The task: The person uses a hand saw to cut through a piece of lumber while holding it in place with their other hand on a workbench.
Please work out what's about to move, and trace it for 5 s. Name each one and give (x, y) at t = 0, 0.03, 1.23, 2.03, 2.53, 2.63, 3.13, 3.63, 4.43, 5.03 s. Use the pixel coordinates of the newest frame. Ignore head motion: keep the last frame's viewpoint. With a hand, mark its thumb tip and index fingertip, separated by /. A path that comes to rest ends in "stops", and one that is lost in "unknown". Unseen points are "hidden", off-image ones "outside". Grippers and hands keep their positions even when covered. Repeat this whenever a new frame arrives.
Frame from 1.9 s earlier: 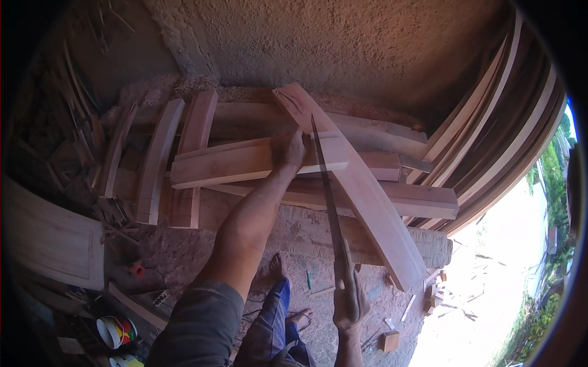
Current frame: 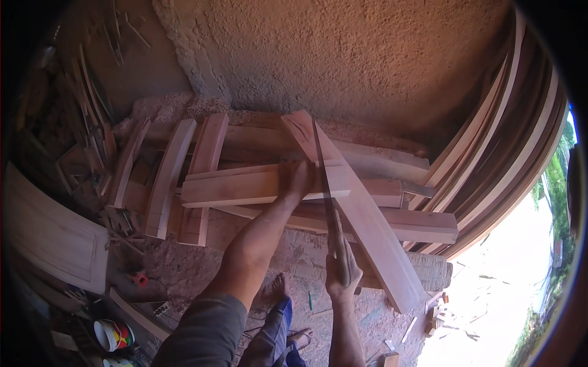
hand saw: (331, 211) (329, 220) (332, 268) (332, 249) (338, 220) (351, 222) (353, 245) (353, 246) (356, 275) (355, 268)
left hand: (309, 164)/(305, 167) (308, 164)/(305, 167) (308, 165)/(305, 166) (306, 161)/(302, 163) (308, 162)/(305, 163) (308, 162)/(303, 164) (329, 169)/(324, 171) (333, 168)/(323, 170) (330, 167)/(321, 169) (326, 166)/(320, 169)
right hand: (331, 268)/(340, 246) (331, 272)/(339, 249) (332, 325)/(339, 309) (333, 308)/(343, 289) (342, 271)/(353, 250) (347, 298)/(361, 279) (349, 304)/(364, 286) (350, 303)/(365, 284) (353, 333)/(366, 315) (354, 323)/(366, 305)

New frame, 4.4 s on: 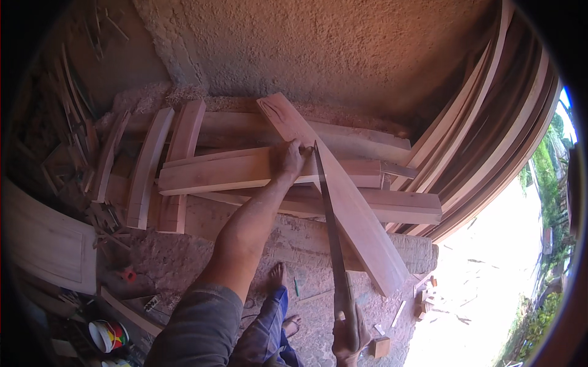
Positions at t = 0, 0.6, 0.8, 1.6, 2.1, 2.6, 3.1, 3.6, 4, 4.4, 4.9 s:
hand saw: (337, 257) (336, 250) (329, 205) (330, 229) (329, 225) (329, 225) (327, 227) (329, 232) (334, 246) (325, 215) (326, 222)
left hand: (309, 148)/(300, 150) (305, 147)/(300, 150) (304, 145)/(299, 149) (302, 146)/(297, 149) (302, 147)/(298, 149) (303, 146)/(298, 150) (302, 148)/(298, 151) (303, 147)/(298, 152) (302, 148)/(299, 150) (299, 145)/(296, 148) (295, 147)/(295, 147)
right hand: (337, 318)/(348, 299) (336, 308)/(348, 288) (331, 259)/(342, 238) (332, 293)/(343, 273) (335, 289)/(342, 268) (333, 287)/(343, 267) (331, 292)/(339, 270) (335, 291)/(341, 268) (334, 307)/(342, 283) (332, 276)/(339, 253) (331, 282)/(339, 256)

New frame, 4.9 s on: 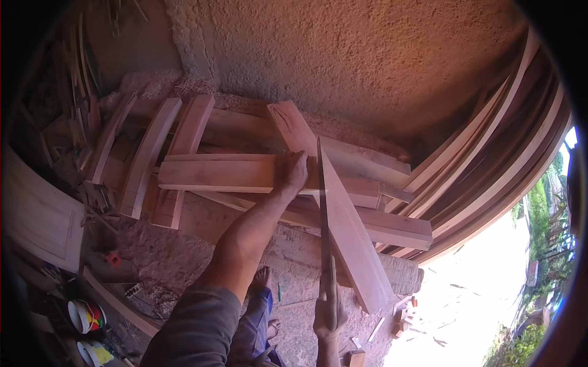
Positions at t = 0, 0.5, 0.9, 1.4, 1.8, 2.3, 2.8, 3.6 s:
hand saw: (325, 239) (327, 249) (329, 215) (338, 210) (360, 265) (332, 260) (268, 210) (201, 226)
pale grooved piece of lumber: (242, 173) (242, 173) (245, 171) (251, 171) (244, 172) (247, 172) (252, 146) (229, 151)
left hand: (304, 159)/(303, 159) (304, 156)/(301, 158) (307, 160)/(306, 159) (315, 158)/(311, 159) (287, 195)/(283, 177) (201, 196)/(199, 160) (215, 177)/(204, 149) (194, 182)/(182, 160)
right hand: (322, 297)/(334, 273) (326, 311)/(335, 283) (326, 267)/(337, 248) (336, 259)/(350, 240) (351, 296)/(364, 288) (314, 297)/(326, 281) (267, 288)/(279, 269) (219, 294)/(216, 274)

